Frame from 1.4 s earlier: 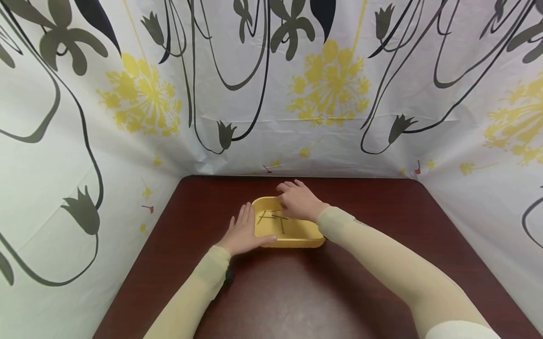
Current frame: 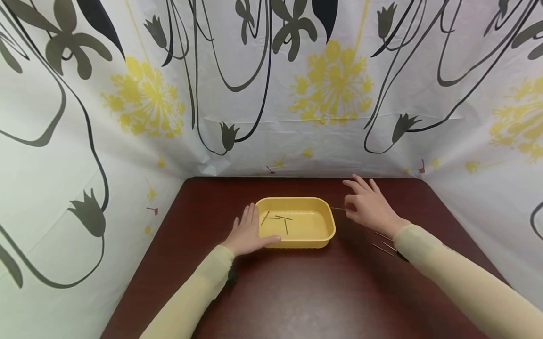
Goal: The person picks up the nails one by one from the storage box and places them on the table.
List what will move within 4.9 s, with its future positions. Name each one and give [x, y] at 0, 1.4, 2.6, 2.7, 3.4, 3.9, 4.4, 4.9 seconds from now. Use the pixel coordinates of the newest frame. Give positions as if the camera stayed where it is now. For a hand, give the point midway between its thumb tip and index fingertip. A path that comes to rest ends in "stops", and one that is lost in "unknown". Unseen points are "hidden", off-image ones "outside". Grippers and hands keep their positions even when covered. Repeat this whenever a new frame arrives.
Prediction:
thin metal nail: [339, 208] [366, 232] hidden hidden hidden hidden hidden hidden
right hand: [353, 212] [380, 238] [335, 213] [333, 214] [329, 218] [328, 218] unknown

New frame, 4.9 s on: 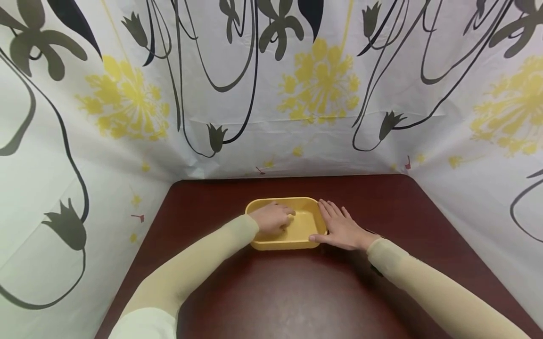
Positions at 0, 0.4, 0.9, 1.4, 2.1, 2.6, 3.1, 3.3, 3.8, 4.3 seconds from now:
thin metal nail: [284, 229] [281, 227] [274, 217] [253, 210] [221, 228] [211, 242] stops
left hand: [288, 230] [283, 227] [278, 215] [258, 210] [226, 228] [216, 243] [216, 246] [216, 246] [221, 232] [244, 201]

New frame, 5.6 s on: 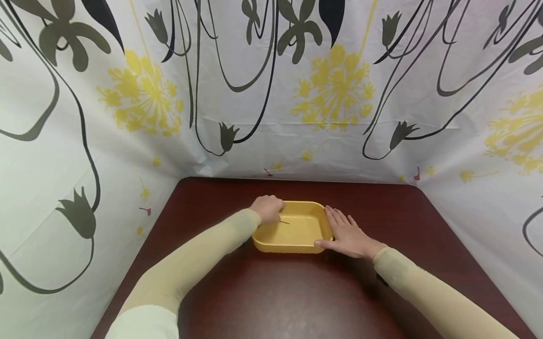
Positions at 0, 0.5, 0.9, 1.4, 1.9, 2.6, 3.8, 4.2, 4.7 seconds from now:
thin metal nail: [283, 222] [283, 222] [282, 224] [282, 229] [283, 228] [285, 227] [273, 216] [258, 216] [239, 224]
left hand: [282, 215] [281, 220] [281, 220] [282, 224] [279, 224] [284, 225] [268, 217] [253, 219] [233, 230]

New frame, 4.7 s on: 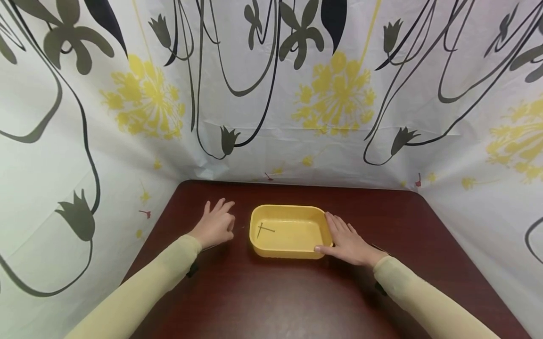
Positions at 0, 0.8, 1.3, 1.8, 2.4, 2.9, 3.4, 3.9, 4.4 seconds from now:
thin metal nail: [239, 228] [230, 248] stops
left hand: [233, 234] [227, 252] [226, 252] [233, 241] [243, 217] [262, 207] [276, 213] [277, 225] [276, 228]

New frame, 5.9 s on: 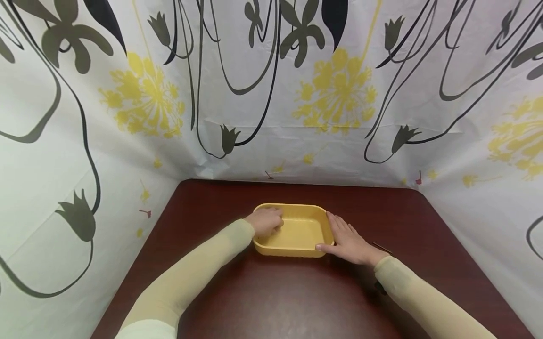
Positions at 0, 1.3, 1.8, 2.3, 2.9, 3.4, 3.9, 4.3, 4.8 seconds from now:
thin metal nail: hidden [270, 222] [267, 214] [251, 216] [230, 229] [220, 237] hidden hidden hidden
left hand: [279, 231] [277, 224] [271, 219] [253, 222] [233, 231] [225, 239] [233, 234] [232, 238] [241, 223]

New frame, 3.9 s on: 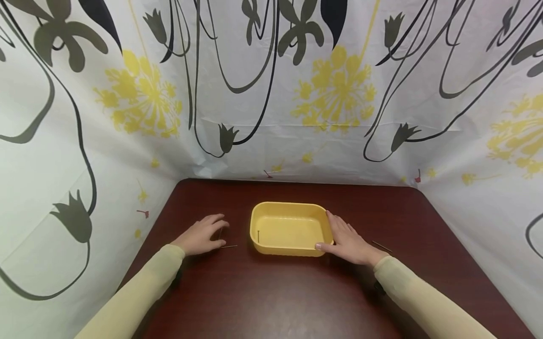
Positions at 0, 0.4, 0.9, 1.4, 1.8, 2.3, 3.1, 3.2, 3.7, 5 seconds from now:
thin metal nail: [258, 235] [258, 235] [258, 235] [258, 235] [258, 235] hidden hidden hidden [268, 241] [273, 228]
left hand: [232, 234] [231, 238] [240, 222] [265, 219] [272, 232] [269, 237] [264, 231] [265, 231] [269, 239] [270, 228]

